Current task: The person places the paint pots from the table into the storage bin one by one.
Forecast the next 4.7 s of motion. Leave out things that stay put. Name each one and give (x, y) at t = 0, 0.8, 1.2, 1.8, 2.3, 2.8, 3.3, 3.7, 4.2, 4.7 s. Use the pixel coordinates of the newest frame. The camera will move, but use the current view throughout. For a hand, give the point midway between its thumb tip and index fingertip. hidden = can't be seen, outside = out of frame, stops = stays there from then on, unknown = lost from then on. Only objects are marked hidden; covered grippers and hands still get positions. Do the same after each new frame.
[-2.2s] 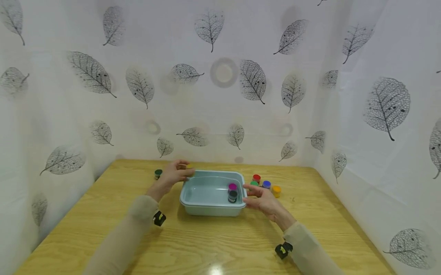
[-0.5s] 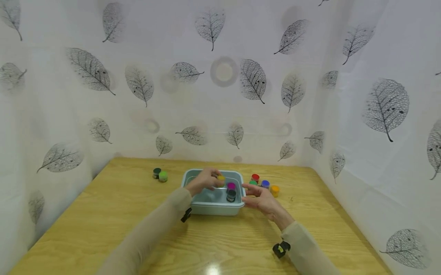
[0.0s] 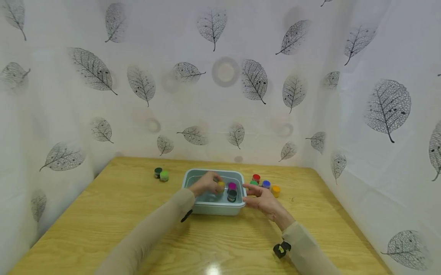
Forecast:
left hand: (222, 188) (222, 191) (222, 189) (221, 189) (222, 179) (210, 168) (196, 164) (188, 163) (177, 164) (165, 167)

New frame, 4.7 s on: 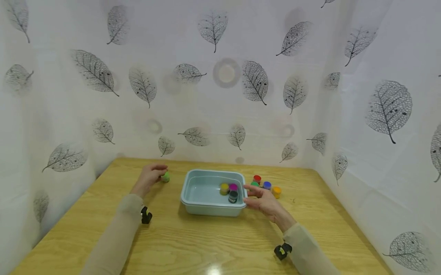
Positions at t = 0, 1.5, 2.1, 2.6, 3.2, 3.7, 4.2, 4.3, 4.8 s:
light green paint pot: (165, 177) (172, 179) (173, 180) (174, 175) (182, 167) (191, 168) (200, 173) (202, 174) (212, 183)
left hand: (166, 168) (171, 178) (174, 180) (175, 171) (185, 166) (194, 166) (203, 172) (205, 173) (215, 184)

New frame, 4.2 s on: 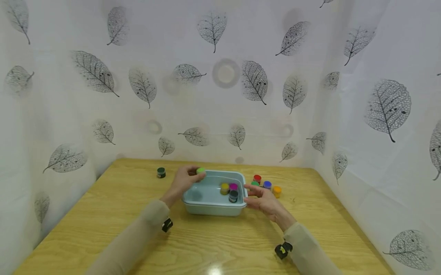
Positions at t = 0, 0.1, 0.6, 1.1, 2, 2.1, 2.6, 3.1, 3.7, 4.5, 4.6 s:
light green paint pot: (201, 173) (202, 174) (213, 183) (218, 188) (223, 196) stops
left hand: (203, 172) (205, 173) (215, 184) (221, 190) (224, 197) (224, 197) (225, 196) (225, 195) (222, 191) (208, 173) (204, 170)

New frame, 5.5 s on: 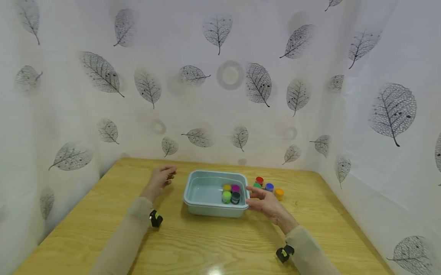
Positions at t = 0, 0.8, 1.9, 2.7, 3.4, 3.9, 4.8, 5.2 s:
dark green paint pot: hidden (164, 173) (168, 176) (168, 174) (171, 168) (174, 167) (191, 169) (201, 169)
left hand: (176, 168) (161, 170) (168, 175) (169, 173) (172, 166) (177, 166) (194, 168) (204, 170)

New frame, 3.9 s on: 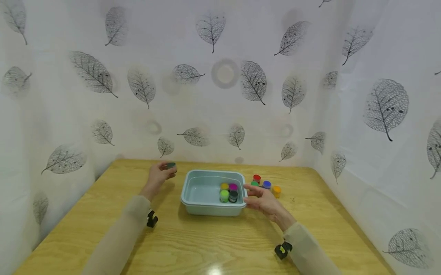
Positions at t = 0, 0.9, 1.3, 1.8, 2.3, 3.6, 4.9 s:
dark green paint pot: (171, 167) (188, 168) (198, 168) (207, 173) (212, 179) (215, 187) (215, 188)
left hand: (173, 166) (191, 167) (201, 169) (211, 173) (215, 179) (215, 188) (216, 187)

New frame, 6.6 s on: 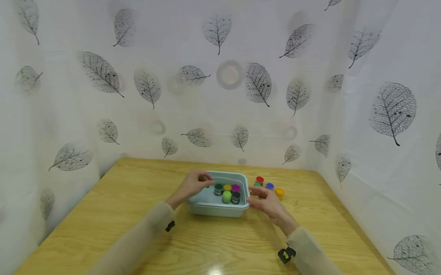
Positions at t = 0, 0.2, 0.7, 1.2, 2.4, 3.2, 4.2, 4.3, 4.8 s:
left hand: (213, 183) (207, 182) (194, 182) (189, 187) stops
right hand: (248, 194) (250, 192) (255, 193) (267, 187) (280, 187) (278, 191) (278, 191) (277, 191) (270, 191)

